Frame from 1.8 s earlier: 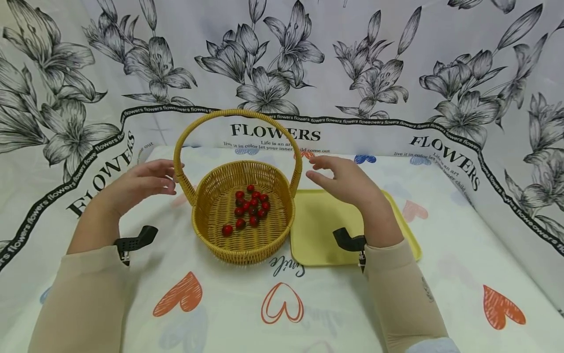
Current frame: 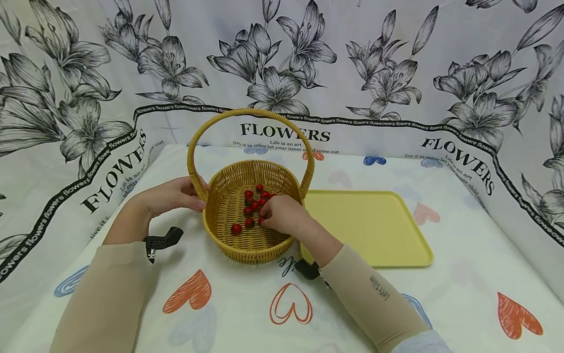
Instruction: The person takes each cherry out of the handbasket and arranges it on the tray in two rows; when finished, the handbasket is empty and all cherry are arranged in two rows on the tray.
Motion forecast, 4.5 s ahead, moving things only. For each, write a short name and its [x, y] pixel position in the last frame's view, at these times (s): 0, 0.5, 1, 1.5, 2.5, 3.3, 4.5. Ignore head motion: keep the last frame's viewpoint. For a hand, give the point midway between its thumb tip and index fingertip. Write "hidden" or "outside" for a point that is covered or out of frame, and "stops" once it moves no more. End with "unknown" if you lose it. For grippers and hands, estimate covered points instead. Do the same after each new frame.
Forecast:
red cherry: [262, 221] [262, 223] [258, 208] [276, 192] [329, 159] [314, 178] [308, 194]
right hand: [254, 223] [256, 228] [252, 215] [268, 195] [322, 161] [306, 179] [299, 196]

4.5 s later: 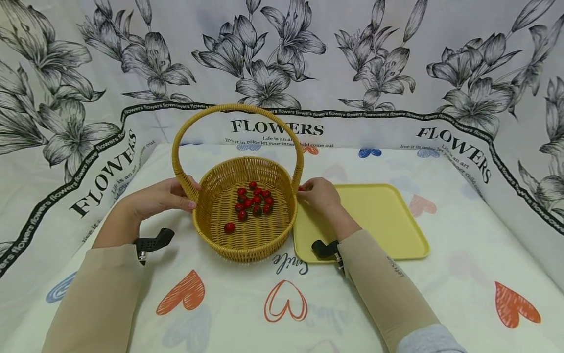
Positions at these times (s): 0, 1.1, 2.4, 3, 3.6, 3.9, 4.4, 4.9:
dark red cherry: [256, 211] [256, 211] [256, 211] [256, 211] [255, 211] [255, 213] [252, 213] [254, 198]
right hand: [292, 192] [308, 154] [246, 195] [244, 205] [247, 216] [248, 222] [244, 222] [247, 203]

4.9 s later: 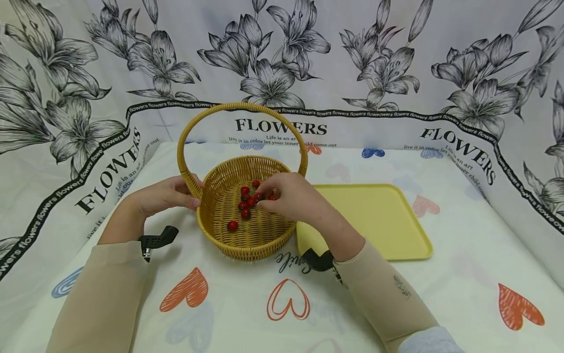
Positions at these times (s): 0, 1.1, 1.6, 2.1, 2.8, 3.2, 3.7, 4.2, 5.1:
dark red cherry: [258, 197] [323, 151] [329, 157] [317, 179] [314, 189] stops
right hand: [251, 201] [316, 154] [322, 161] [309, 181] [310, 192] [311, 192] [312, 190] [316, 173] [288, 183]

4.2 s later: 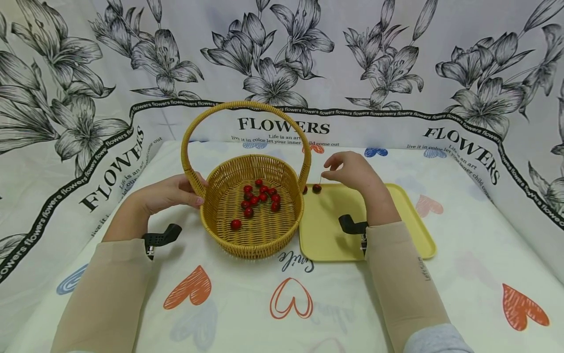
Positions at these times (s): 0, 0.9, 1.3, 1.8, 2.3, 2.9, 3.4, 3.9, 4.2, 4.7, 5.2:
red cherry: [275, 207] [275, 207] [275, 207] hidden hidden [269, 204] [269, 189] [285, 172] [309, 155] [334, 144] [331, 161]
right hand: [319, 171] [292, 182] [268, 195] [263, 204] [271, 209] [265, 211] [263, 192] [280, 177] [302, 162] [327, 148] [326, 164]

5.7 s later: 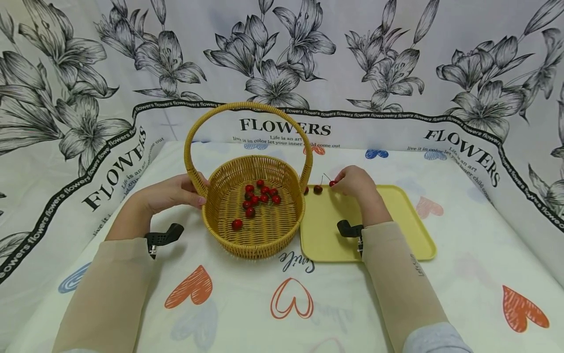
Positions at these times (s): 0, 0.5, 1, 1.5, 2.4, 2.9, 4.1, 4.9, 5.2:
red cherry: [237, 225] [237, 225] [237, 225] [237, 225] [237, 225] [237, 225] [237, 225] [241, 218] [247, 200]
right hand: [329, 188] [331, 193] [331, 193] [341, 185] [354, 179] [332, 153] [232, 223] [233, 221] [240, 205]

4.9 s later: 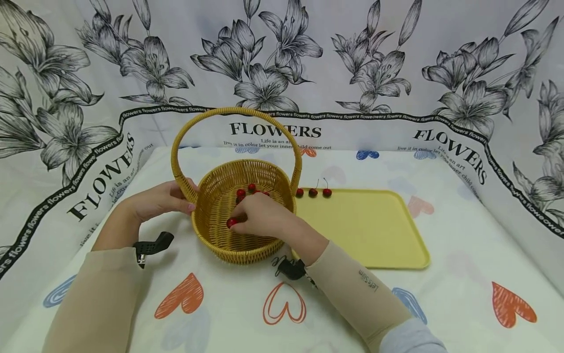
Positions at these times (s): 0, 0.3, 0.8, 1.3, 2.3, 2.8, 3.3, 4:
red cherry: [232, 224] [236, 205] [276, 176] [323, 164] [342, 190] stops
right hand: [223, 228] [230, 211] [270, 180] [318, 166] [337, 192] [338, 196] [342, 190] [319, 168]

